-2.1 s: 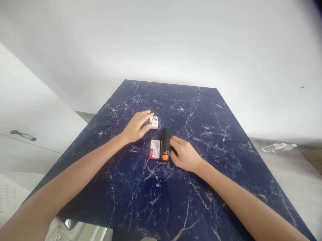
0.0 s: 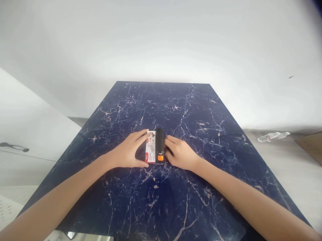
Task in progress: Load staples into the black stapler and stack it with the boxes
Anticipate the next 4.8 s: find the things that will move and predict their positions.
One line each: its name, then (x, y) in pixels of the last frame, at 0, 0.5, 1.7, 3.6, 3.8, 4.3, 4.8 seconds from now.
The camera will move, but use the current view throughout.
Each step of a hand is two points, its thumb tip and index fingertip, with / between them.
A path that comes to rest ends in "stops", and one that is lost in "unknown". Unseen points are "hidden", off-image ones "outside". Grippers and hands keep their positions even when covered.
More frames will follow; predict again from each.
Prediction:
black stapler with orange button: (159, 145) (159, 145) (203, 118) (226, 118) stops
small white box with black picture: (151, 137) (151, 137) (195, 117) (211, 114) stops
red and white staple box: (150, 153) (150, 153) (196, 125) (217, 124) stops
left hand: (147, 167)/(151, 132) (147, 166)/(152, 136) (198, 137)/(197, 112) (166, 164)/(168, 152) (166, 163)/(168, 152) (177, 163)/(175, 149) (177, 160)/(175, 149)
right hand: (169, 150)/(166, 151) (171, 145)/(169, 145) (204, 125)/(205, 114) (159, 178)/(152, 166) (159, 177)/(152, 165) (159, 173)/(152, 163) (159, 172)/(152, 160)

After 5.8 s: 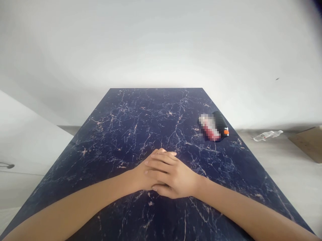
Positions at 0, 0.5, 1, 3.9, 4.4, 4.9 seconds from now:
red and white staple box: (210, 135) (210, 135) (210, 135) (210, 135) (210, 135) (203, 136)
left hand: (175, 182)/(179, 161) (172, 172)/(174, 162) (171, 163)/(171, 160) unknown
right hand: (152, 187)/(145, 173) (152, 188)/(145, 173) (157, 177)/(147, 164) unknown

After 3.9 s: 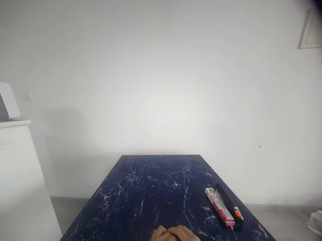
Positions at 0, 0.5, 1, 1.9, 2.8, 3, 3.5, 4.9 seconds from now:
black stapler with orange button: (229, 204) (229, 204) (229, 204) (217, 205) (126, 209) (112, 208) (120, 207) (119, 204)
small white box with black picture: (210, 193) (210, 193) (210, 193) (201, 198) (124, 198) (113, 196) (116, 198) (116, 196)
red and white staple box: (223, 211) (223, 211) (223, 211) (210, 215) (118, 216) (113, 216) (104, 215) (94, 204)
red and white staple box: (222, 218) (222, 218) (218, 221) (211, 226) hidden hidden hidden (100, 211)

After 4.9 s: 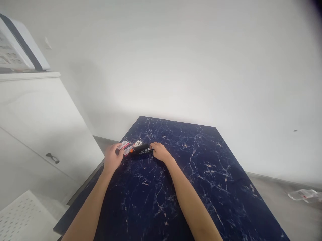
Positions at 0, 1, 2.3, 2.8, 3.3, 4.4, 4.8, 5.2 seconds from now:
red and white staple box: (123, 145) (141, 158) (142, 159) (142, 159) (140, 158) (141, 160) stops
left hand: (122, 149)/(123, 145) (127, 153)/(129, 146) (132, 150)/(136, 147) (134, 146)/(138, 141) (138, 151)/(141, 144) (172, 191)/(179, 182) (161, 177)/(166, 173) (132, 146)/(134, 141)
right hand: (156, 151)/(150, 150) (152, 153)/(151, 147) (147, 154)/(145, 148) (144, 156)/(143, 149) (151, 161)/(147, 158) (169, 185)/(163, 172) (170, 183)/(165, 168) (170, 182)/(164, 168)

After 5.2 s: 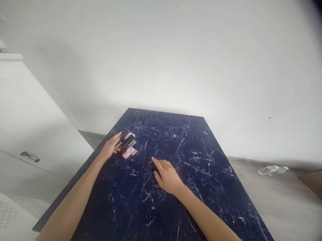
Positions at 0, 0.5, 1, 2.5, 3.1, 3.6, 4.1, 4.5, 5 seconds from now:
black stapler with orange button: (126, 144) (158, 173) (157, 176) (168, 164) (168, 163) (167, 164) (165, 169) stops
small white box with black picture: (130, 135) (162, 165) (163, 167) (162, 157) stops
red and white staple box: (128, 153) (150, 187) (154, 191) stops
red and white staple box: (117, 146) hidden hidden hidden hidden hidden hidden (145, 165) (145, 165)
silver strip of staples: (134, 152) (164, 187) (176, 204) (175, 197) (175, 187) (171, 177) (167, 180) (166, 187) (166, 189)
left hand: (119, 138)/(121, 134) (156, 178)/(162, 163) (154, 183)/(158, 157) (156, 166)/(163, 161) (157, 165)/(164, 160) (156, 165)/(163, 160) (153, 171)/(161, 166) (161, 187)/(165, 185) (162, 187)/(163, 187)
right hand: (157, 171)/(151, 158) (170, 157)/(165, 153) (175, 169)/(168, 170) (180, 198)/(179, 194) (175, 187)/(173, 187) (175, 179)/(167, 177) (171, 181)/(166, 181) (166, 187)/(164, 186) (166, 191)/(163, 189)

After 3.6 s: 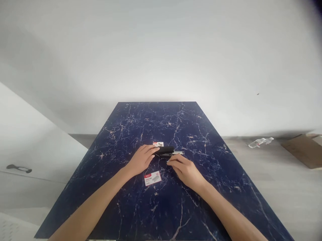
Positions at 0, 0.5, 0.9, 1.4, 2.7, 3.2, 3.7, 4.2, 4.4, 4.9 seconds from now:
silver strip of staples: (169, 163) (165, 166) (165, 173) (165, 175) hidden hidden hidden hidden hidden hidden
left hand: (153, 155)/(160, 148) (151, 161)/(158, 155) (161, 174)/(164, 172) (161, 174)/(162, 174) (147, 155)/(152, 154) stops
right hand: (173, 164)/(166, 164) (169, 167)/(165, 168) (165, 173)/(163, 172) (165, 177)/(163, 175) (179, 161)/(176, 159) stops

